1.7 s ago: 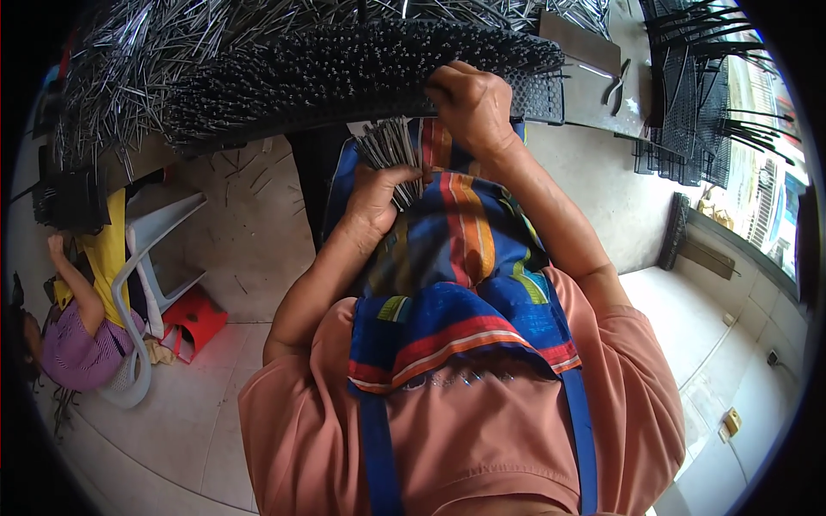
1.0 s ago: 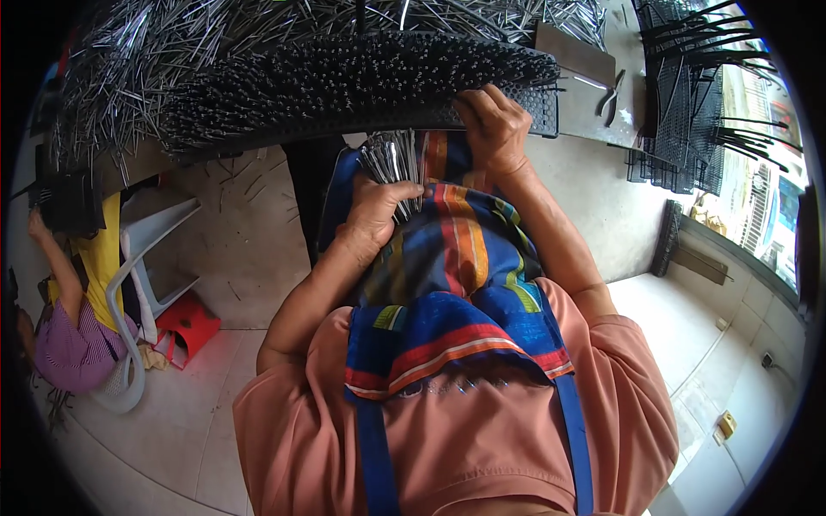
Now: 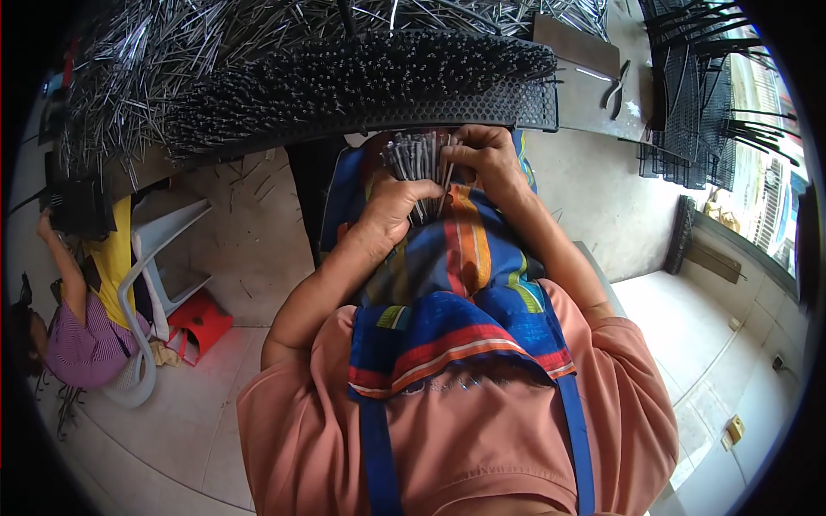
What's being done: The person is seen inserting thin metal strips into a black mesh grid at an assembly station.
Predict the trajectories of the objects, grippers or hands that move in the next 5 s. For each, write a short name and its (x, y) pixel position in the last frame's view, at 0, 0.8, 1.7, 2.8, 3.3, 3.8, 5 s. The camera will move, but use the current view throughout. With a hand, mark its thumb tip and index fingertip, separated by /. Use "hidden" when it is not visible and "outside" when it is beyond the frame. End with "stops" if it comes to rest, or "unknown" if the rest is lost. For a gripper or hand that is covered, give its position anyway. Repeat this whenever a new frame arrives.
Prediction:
bundle of thin metal strips: (417, 165) (404, 161) (408, 160) (408, 165) (393, 171) (374, 168) (388, 172)
left hand: (440, 188)/(438, 151) (430, 185)/(422, 150) (436, 182)/(426, 148) (430, 186)/(429, 153) (419, 186)/(414, 161) (400, 181)/(398, 170) (413, 190)/(411, 166)
right hand: (445, 149)/(447, 151) (437, 101)/(439, 94) (477, 97)/(478, 91) (443, 136)/(446, 133) (417, 149)/(421, 151) (403, 101)/(404, 94) (408, 154)/(414, 154)

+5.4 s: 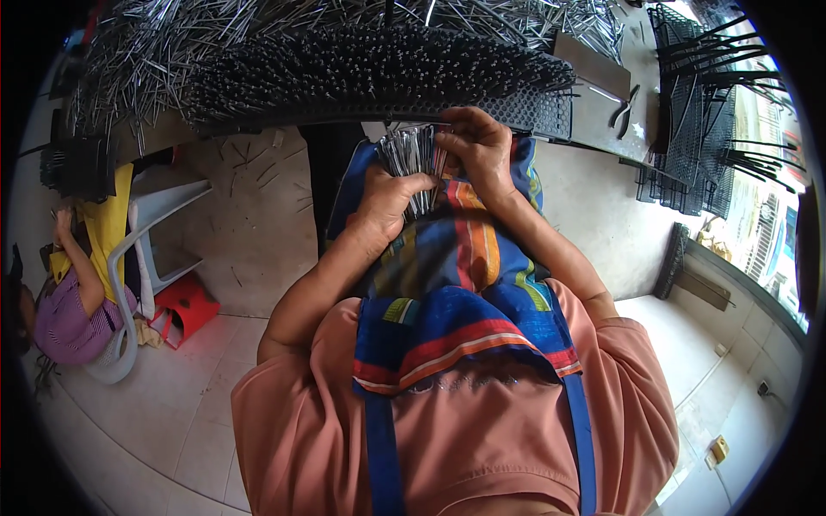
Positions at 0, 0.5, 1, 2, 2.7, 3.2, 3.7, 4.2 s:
bundle of thin metal strips: (412, 159) (397, 154) (403, 154) (410, 157) (416, 156) (426, 156) (435, 155) (446, 153)
left hand: (432, 181)/(435, 153) (421, 171)/(422, 164) (427, 171)/(428, 165) (434, 173)/(432, 162) (439, 174)/(439, 152) (451, 178)/(449, 146) (456, 174)/(453, 150) (467, 171)/(467, 147)
right hand: (440, 135)/(443, 124) (468, 96)/(471, 92) (433, 98)/(434, 88) (470, 92)/(477, 89) (460, 108)/(460, 99) (456, 136)/(457, 135) (519, 100)/(524, 94) (497, 100)/(500, 89)

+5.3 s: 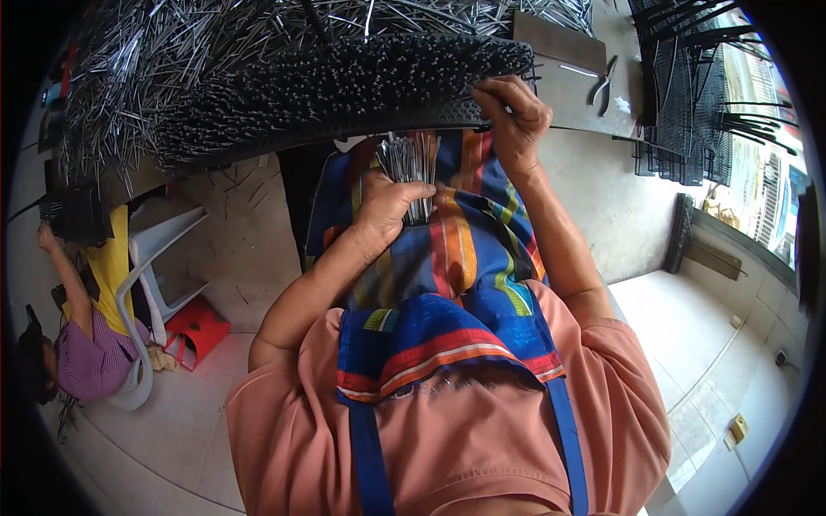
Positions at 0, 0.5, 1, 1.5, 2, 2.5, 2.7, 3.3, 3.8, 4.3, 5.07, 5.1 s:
bundle of thin metal strips: (409, 166) (407, 163) (399, 165) (401, 163) (404, 163) (402, 170) (406, 174) (405, 171) (387, 167) stops
left hand: (432, 186)/(434, 172) (429, 185)/(432, 162) (425, 184)/(426, 160) (426, 181)/(426, 159) (429, 177)/(428, 150) (426, 187)/(424, 161) (427, 195)/(428, 169) (432, 185)/(430, 153) (411, 180)/(404, 156) (411, 181)/(402, 151) (417, 179)/(410, 150) (418, 180)/(412, 153)
right hand: (480, 93)/(483, 87) (473, 102)/(475, 95) (472, 108)/(472, 111) (454, 104)/(456, 96) (454, 119)/(458, 110) (487, 103)/(491, 99) (472, 103)/(475, 98) (430, 156)/(432, 157) (433, 103)/(439, 97) (421, 110)/(422, 104) (448, 112)/(448, 112) (452, 106)/(452, 106)

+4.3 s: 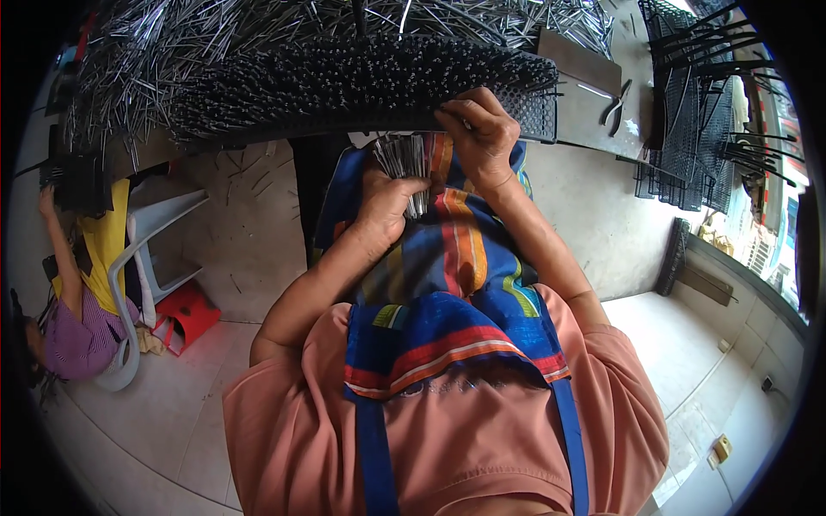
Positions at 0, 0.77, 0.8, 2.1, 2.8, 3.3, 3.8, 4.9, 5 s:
bundle of thin metal strips: (405, 165) (411, 165) (411, 165) (414, 161) (419, 167) (421, 161) (314, 167) (311, 147) (344, 151)
left hand: (430, 180)/(423, 151) (436, 179)/(432, 150) (437, 180)/(433, 153) (439, 178)/(436, 153) (438, 176)/(442, 164) (442, 179)/(446, 156) (334, 156)/(329, 139) (331, 140)/(327, 121) (367, 141)/(364, 119)
right hand: (449, 112)/(451, 106) (475, 117)/(475, 117) (479, 112)/(480, 112) (470, 121)/(473, 113) (498, 113)/(504, 107) (490, 118)/(494, 110) (489, 123)/(500, 113) (500, 116)/(518, 115) (510, 121)/(537, 117)

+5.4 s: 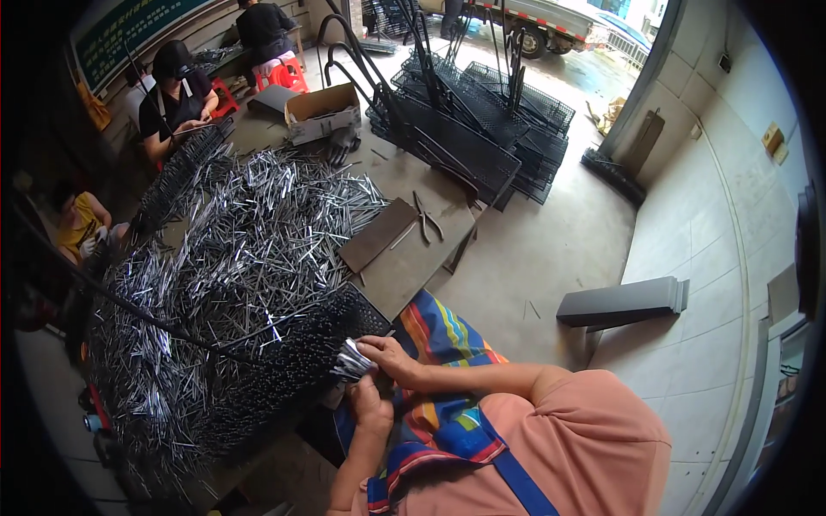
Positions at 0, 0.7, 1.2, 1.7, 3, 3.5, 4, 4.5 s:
bundle of thin metal strips: (354, 365) (376, 366) (362, 370) stops
left hand: (376, 368)/(364, 355) (396, 363)/(386, 351) (380, 365)/(376, 360) (381, 363)/(372, 355) (382, 365)/(379, 358) stops
right hand: (360, 345)/(356, 349) (384, 346)/(386, 349) (357, 312)/(353, 309) (345, 319)/(339, 314) (359, 313)/(355, 309) (354, 313)/(349, 308) (368, 314)/(369, 316) (361, 300)/(358, 297)

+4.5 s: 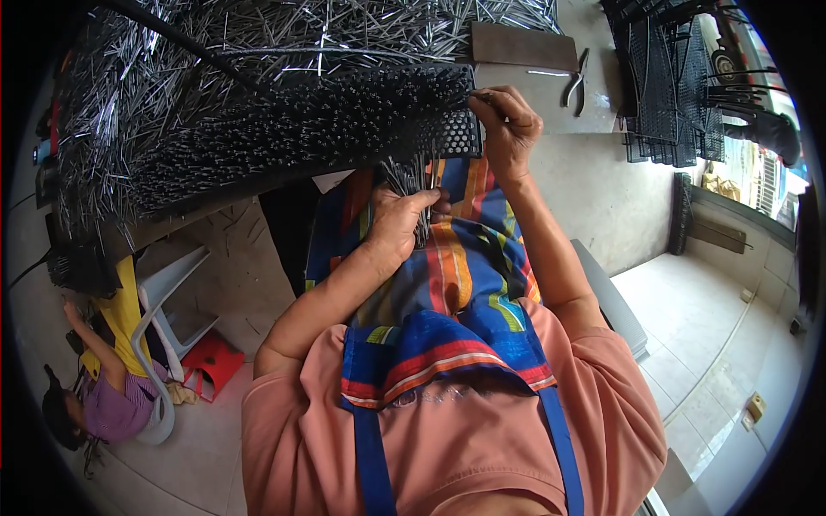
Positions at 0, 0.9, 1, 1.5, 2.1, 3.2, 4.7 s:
left hand: (437, 192)/(438, 183) (441, 190)/(440, 185) (441, 190)/(440, 183) (432, 190)/(431, 175) (432, 208)/(435, 203) (427, 198)/(425, 183) (434, 191)/(434, 177)
right hand: (475, 104)/(476, 98) (468, 103)/(470, 95) (468, 105)/(469, 96) (449, 151)/(450, 153) (441, 117)/(444, 110) (427, 106)/(425, 96) (448, 112)/(446, 104)

